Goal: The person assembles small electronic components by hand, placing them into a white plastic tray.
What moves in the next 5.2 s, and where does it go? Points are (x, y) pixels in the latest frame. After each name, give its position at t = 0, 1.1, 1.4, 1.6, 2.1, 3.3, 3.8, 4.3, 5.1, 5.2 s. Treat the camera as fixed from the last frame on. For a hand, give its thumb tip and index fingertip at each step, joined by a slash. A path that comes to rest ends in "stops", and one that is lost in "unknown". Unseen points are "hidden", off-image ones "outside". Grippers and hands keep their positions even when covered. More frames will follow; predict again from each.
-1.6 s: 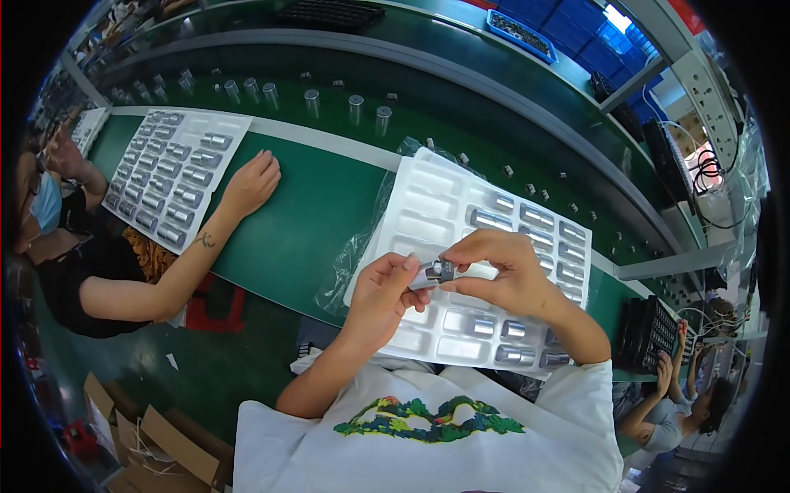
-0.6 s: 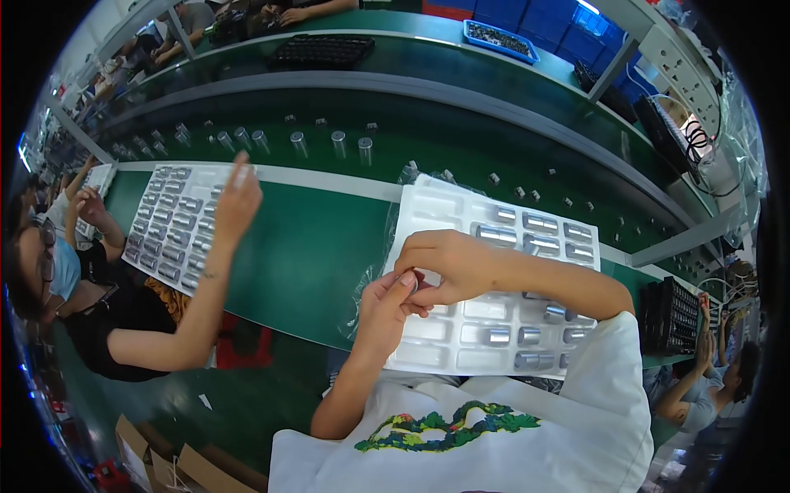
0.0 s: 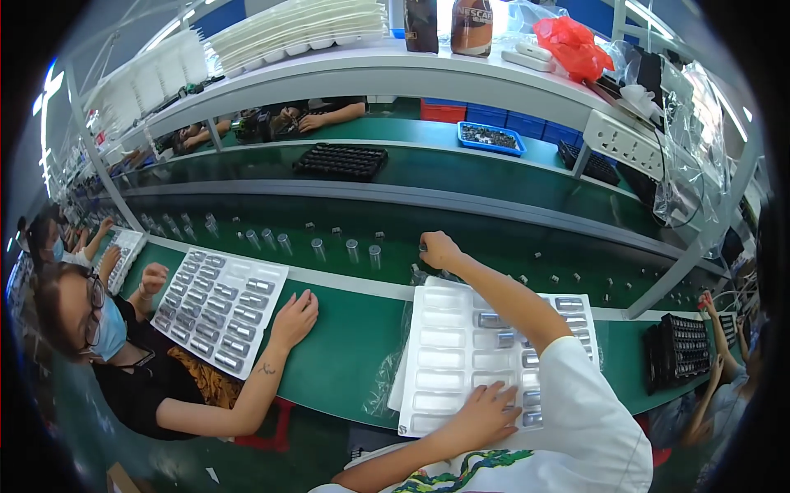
silver metal cylinder shell: (423, 248) (362, 243) stops
silver metal cylinder shell: hidden (491, 401) (476, 395) (440, 383) (410, 378) (450, 349) (447, 351) (440, 366) (415, 283) (416, 248)
small dark electronic insert: hidden (435, 255) (463, 299) (465, 305) (463, 317) (466, 341) (459, 356) (462, 368) hidden hidden
left hand: (510, 425)/(519, 403) (495, 410)/(505, 398) (495, 395)/(499, 381) (465, 372)/(471, 364) (432, 355)/(441, 344) (435, 364)/(438, 350) (447, 365)/(446, 350) (470, 373)/(455, 346) (499, 389)/(480, 352) (528, 413)/(534, 383)
right hand: (420, 254)/(421, 245) (449, 255)/(434, 257) (474, 289)/(457, 287) (477, 297)/(462, 295) (468, 304)/(456, 308) (470, 351)/(458, 335) (468, 369)/(460, 350) (469, 378)/(459, 362) (444, 290)/(443, 274) (437, 252)/(439, 238)

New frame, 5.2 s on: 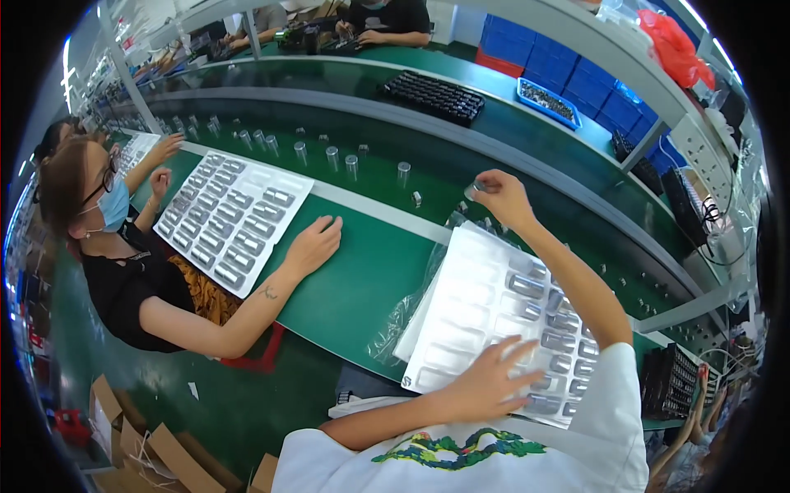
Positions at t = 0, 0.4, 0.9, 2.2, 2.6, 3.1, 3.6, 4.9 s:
silver metal cylinder shell: (474, 190) (441, 181) (378, 168) stops
silver metal cylinder shell: hidden hidden hidden (451, 298) (447, 302) (458, 312) (464, 320) (476, 247)
small dark electronic insert: hidden hidden hidden (479, 288) (478, 290) (476, 302) (469, 323) hidden
left hand: (521, 391)/(536, 362) (517, 411)/(530, 394) (539, 405)/(552, 384) (441, 291)/(447, 280) (437, 292)/(438, 288) (449, 293)/(452, 300) (457, 298)/(457, 308) (556, 404)/(568, 362)
right hand: (473, 199)/(477, 186) (436, 186)/(443, 179) (402, 190)/(407, 182) (485, 291)/(476, 278) (482, 297)/(476, 282) (479, 318)/(484, 296) (476, 332)/(474, 317) (490, 242)/(485, 238)

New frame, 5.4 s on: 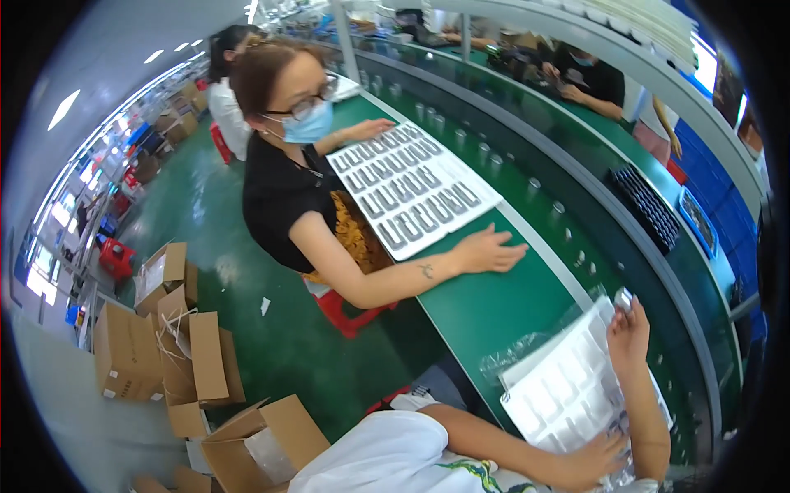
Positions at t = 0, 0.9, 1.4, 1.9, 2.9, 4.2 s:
silver metal cylinder shell: (623, 299) (611, 252) (598, 249) (581, 245) stops
silver metal cylinder shell: hidden hidden hidden (559, 428) (541, 400) (531, 424)
small dark electronic insert: hidden hidden hidden (613, 248) (556, 428) (538, 430)
left hand: (594, 485)/(620, 458) (576, 490)/(597, 476) outside/(591, 488) (565, 447)/(579, 439) (535, 391)/(548, 383) (536, 418)/(547, 410)
right hand: (633, 297)/(623, 298) (604, 253)/(614, 248) (573, 253)/(584, 247) (615, 254)/(612, 245) (556, 435)/(569, 415) (529, 439)/(548, 427)

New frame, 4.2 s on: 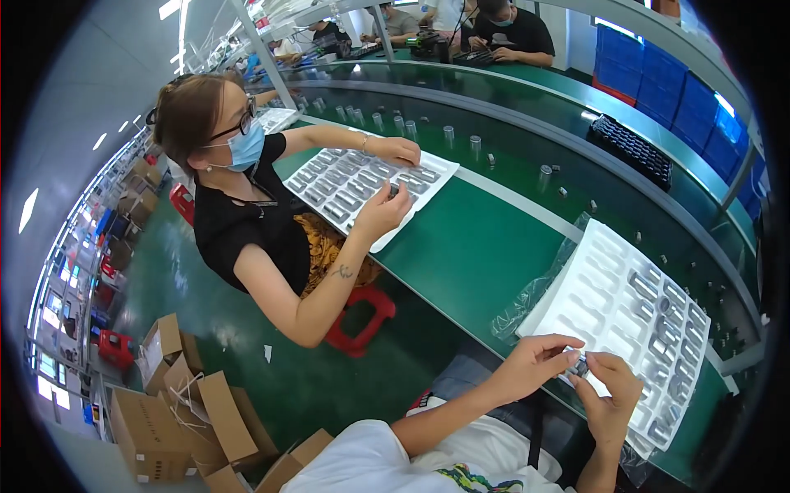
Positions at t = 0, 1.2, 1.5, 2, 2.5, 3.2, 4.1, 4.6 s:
silver metal cylinder shell: (571, 361) (625, 215) (615, 201) (605, 199) (587, 195) stops
silver metal cylinder shell: hidden (651, 305) (651, 305) (656, 304) (661, 302) (610, 290) (606, 294) (592, 266)
small dark electronic insert: hidden hidden hidden hidden (678, 250) (612, 303) (603, 312) (607, 279)
left hand: (575, 356)/(584, 346) (611, 356)/(618, 313) (619, 416)/(640, 386) (620, 362)/(639, 342) (645, 315)/(648, 299) (594, 295)/(602, 295) (606, 319)/(606, 303) (610, 300)/(604, 285)
right hand: (577, 381)/(592, 360) (614, 233)/(617, 218) (605, 215)/(610, 210) (586, 189)/(587, 179) (680, 242)/(666, 231) (615, 319)/(621, 291) (603, 325)/(610, 296) (605, 291)/(605, 266)

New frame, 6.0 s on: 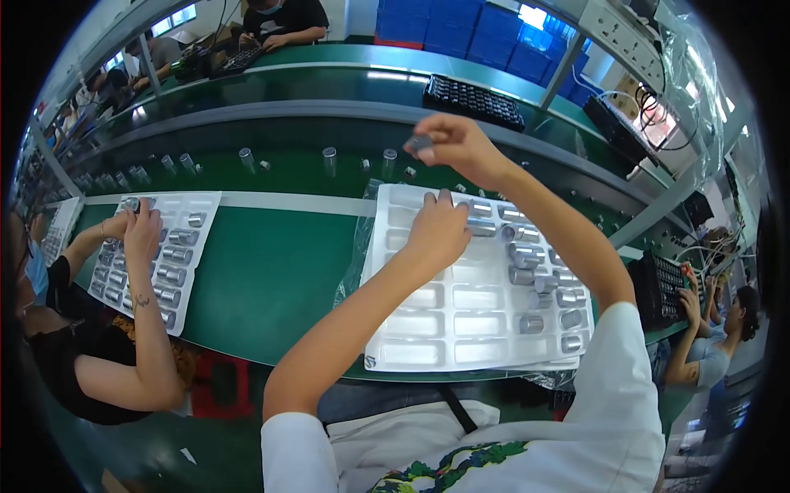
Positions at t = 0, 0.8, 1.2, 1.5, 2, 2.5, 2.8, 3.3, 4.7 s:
silver metal cylinder shell: hidden (410, 288) (419, 308) (423, 316) (417, 302) (406, 301) (403, 156) hidden (363, 165)
small dark electronic insert: (420, 144) (452, 256) (437, 304) (438, 310) (432, 309) hidden hidden hidden hidden
left hand: (465, 228)/(462, 209) (415, 295)/(412, 261) (430, 321)/(420, 293) (426, 328)/(423, 301) (436, 324)/(421, 280) (427, 308)/(418, 286) (452, 315)/(427, 282) (451, 332)/(439, 303) (450, 200)/(464, 200)
right hand: (425, 154)/(415, 132) (457, 277)/(453, 238) (453, 317)/(443, 294) (455, 324)/(443, 302) (446, 319)/(433, 298) (427, 311)/(411, 293) (405, 170)/(404, 156) (353, 174)/(354, 166) (481, 203)/(480, 186)

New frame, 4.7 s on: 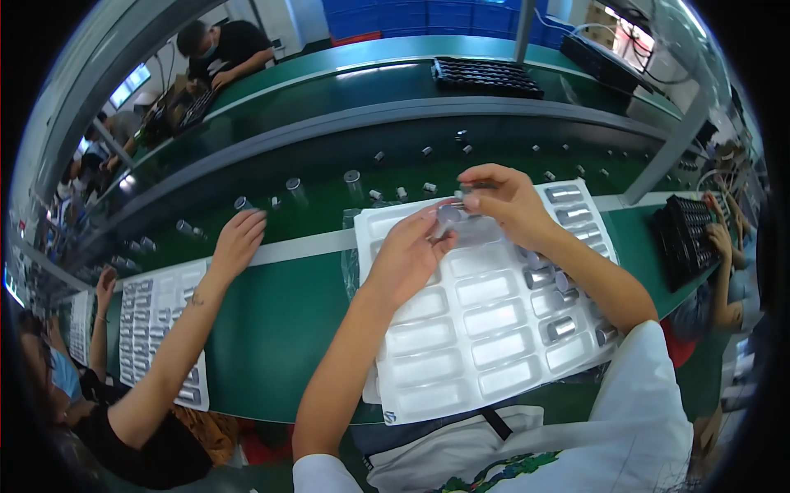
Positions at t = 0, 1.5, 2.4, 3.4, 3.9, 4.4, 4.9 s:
silver metal cylinder shell: (449, 216) (431, 216) (390, 174) (359, 181) stops
silver metal cylinder shell: hidden hidden hidden hidden (425, 202) (428, 213) (432, 218)
small dark electronic insert: hidden hidden hidden (471, 154) (455, 159) (443, 206) (445, 215)
left hand: (429, 211)/(447, 204) (424, 199)/(450, 205) (503, 302)/(505, 280) (481, 220)/(476, 197) (409, 193)/(429, 196) (414, 197)/(434, 199) (451, 208)/(446, 205)
right hand: (466, 203)/(460, 183) (436, 225)/(428, 206) (393, 176)/(390, 162) (474, 145)/(469, 142) (460, 172)/(455, 144) (456, 218)/(445, 191) (457, 231)/(451, 204)

